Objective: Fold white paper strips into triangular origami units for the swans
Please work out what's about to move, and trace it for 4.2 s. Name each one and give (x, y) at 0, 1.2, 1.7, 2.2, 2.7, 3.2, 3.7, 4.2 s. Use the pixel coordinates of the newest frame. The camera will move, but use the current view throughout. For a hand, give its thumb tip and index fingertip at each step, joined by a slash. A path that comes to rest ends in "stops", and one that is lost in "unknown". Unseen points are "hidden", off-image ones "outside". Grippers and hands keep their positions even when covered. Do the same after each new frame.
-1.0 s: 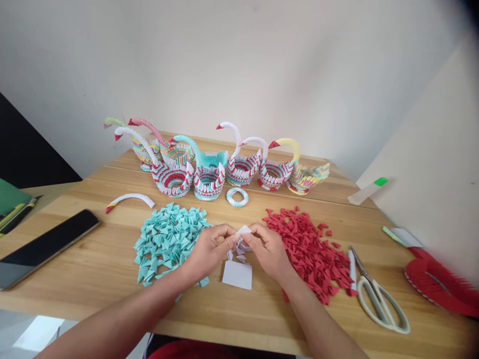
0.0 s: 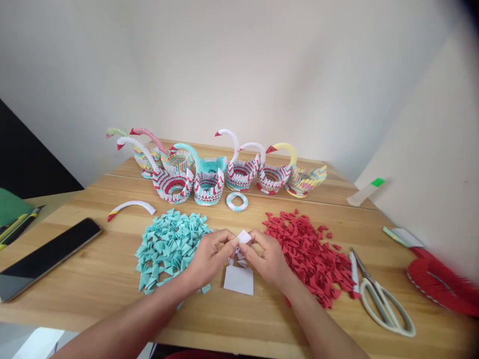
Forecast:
small white paper strip: (244, 237) (240, 241) (243, 241) (249, 236) (242, 240) (243, 242) (243, 241) (248, 248)
right hand: (242, 245)/(245, 252) (241, 248)/(243, 252) (244, 244)/(244, 250) (246, 239)/(250, 250) (245, 240)/(247, 242) (246, 239)/(245, 246) (247, 239)/(247, 244) (250, 239)/(252, 250)

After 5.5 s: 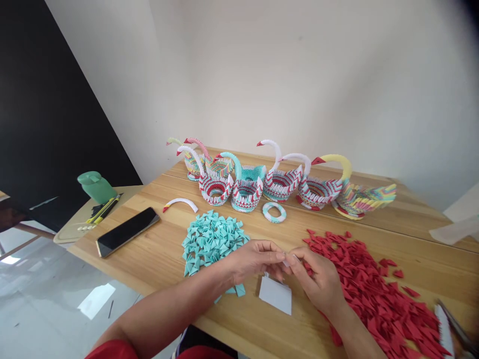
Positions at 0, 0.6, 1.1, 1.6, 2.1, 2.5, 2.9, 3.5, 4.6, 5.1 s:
small white paper strip: (286, 261) (285, 257) (286, 255) (280, 253) (279, 255) (279, 255) (279, 254) (279, 254) (285, 255) (283, 259)
left hand: (290, 256)/(284, 262) (217, 188)/(217, 192) (218, 196)/(217, 198) (214, 195)/(214, 199) (211, 200)/(216, 195) (213, 201)/(211, 202) (213, 202)/(214, 201) (216, 202)/(217, 200) unknown

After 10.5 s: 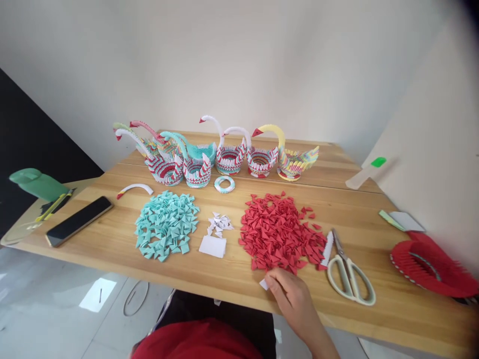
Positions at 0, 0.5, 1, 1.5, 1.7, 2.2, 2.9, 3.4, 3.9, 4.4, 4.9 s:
small white paper strip: (264, 284) (266, 281) (270, 272) (214, 236) (215, 219) (217, 208) (215, 205) (215, 203) (219, 205) stops
right hand: (268, 276)/(268, 289) (273, 274)/(266, 281) (273, 269)/(267, 270) (216, 236)/(215, 236) (219, 217)/(218, 219) (230, 208)/(222, 199) (224, 209)/(216, 212) (222, 208)/(213, 209) (224, 205)/(225, 208) (226, 204)/(228, 209) (225, 206)/(227, 200)

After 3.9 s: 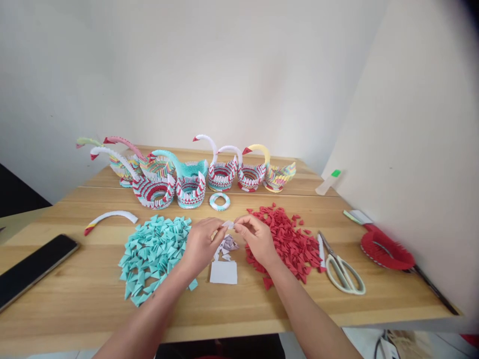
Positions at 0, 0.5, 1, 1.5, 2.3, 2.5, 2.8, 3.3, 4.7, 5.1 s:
left hand: (225, 226)/(227, 232) (228, 227)/(228, 237) (233, 231)/(232, 236) (230, 231)/(226, 236) (227, 228)/(226, 229) (226, 228)/(226, 230) (226, 228)/(224, 231) (227, 225)/(225, 231) (234, 235)/(230, 238) (228, 226)/(226, 231)
right hand: (235, 225)/(235, 228) (237, 223)/(238, 229) (236, 226)/(236, 219) (231, 231)/(229, 219) (234, 228)/(231, 220) (233, 228)/(231, 220) (234, 227)/(230, 227) (236, 230)/(225, 231) (235, 228)/(237, 233) (234, 226)/(235, 227)

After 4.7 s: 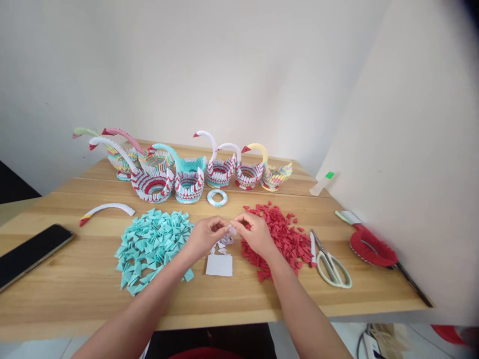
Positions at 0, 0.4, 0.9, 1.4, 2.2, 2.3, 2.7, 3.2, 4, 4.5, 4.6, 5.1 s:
small white paper strip: (231, 226) (228, 215) (226, 214) (228, 217) (228, 217) (227, 217) (230, 219) (232, 226) (228, 222) stops
left hand: (231, 228)/(227, 232) (226, 219)/(224, 224) (224, 218)/(222, 228) (224, 222)/(225, 229) (228, 223)/(227, 228) (228, 224)/(226, 227) (232, 225)/(227, 230) (231, 231)/(229, 237) (230, 221)/(226, 228) stops
right hand: (233, 222)/(235, 227) (232, 220)/(233, 221) (232, 222)/(233, 223) (233, 220)/(234, 222) (232, 221)/(235, 223) (232, 220)/(234, 222) (230, 223)/(229, 212) (231, 220)/(233, 228) (234, 222)/(227, 217) (230, 221)/(233, 229) (232, 219)/(232, 228) (230, 221)/(228, 224)

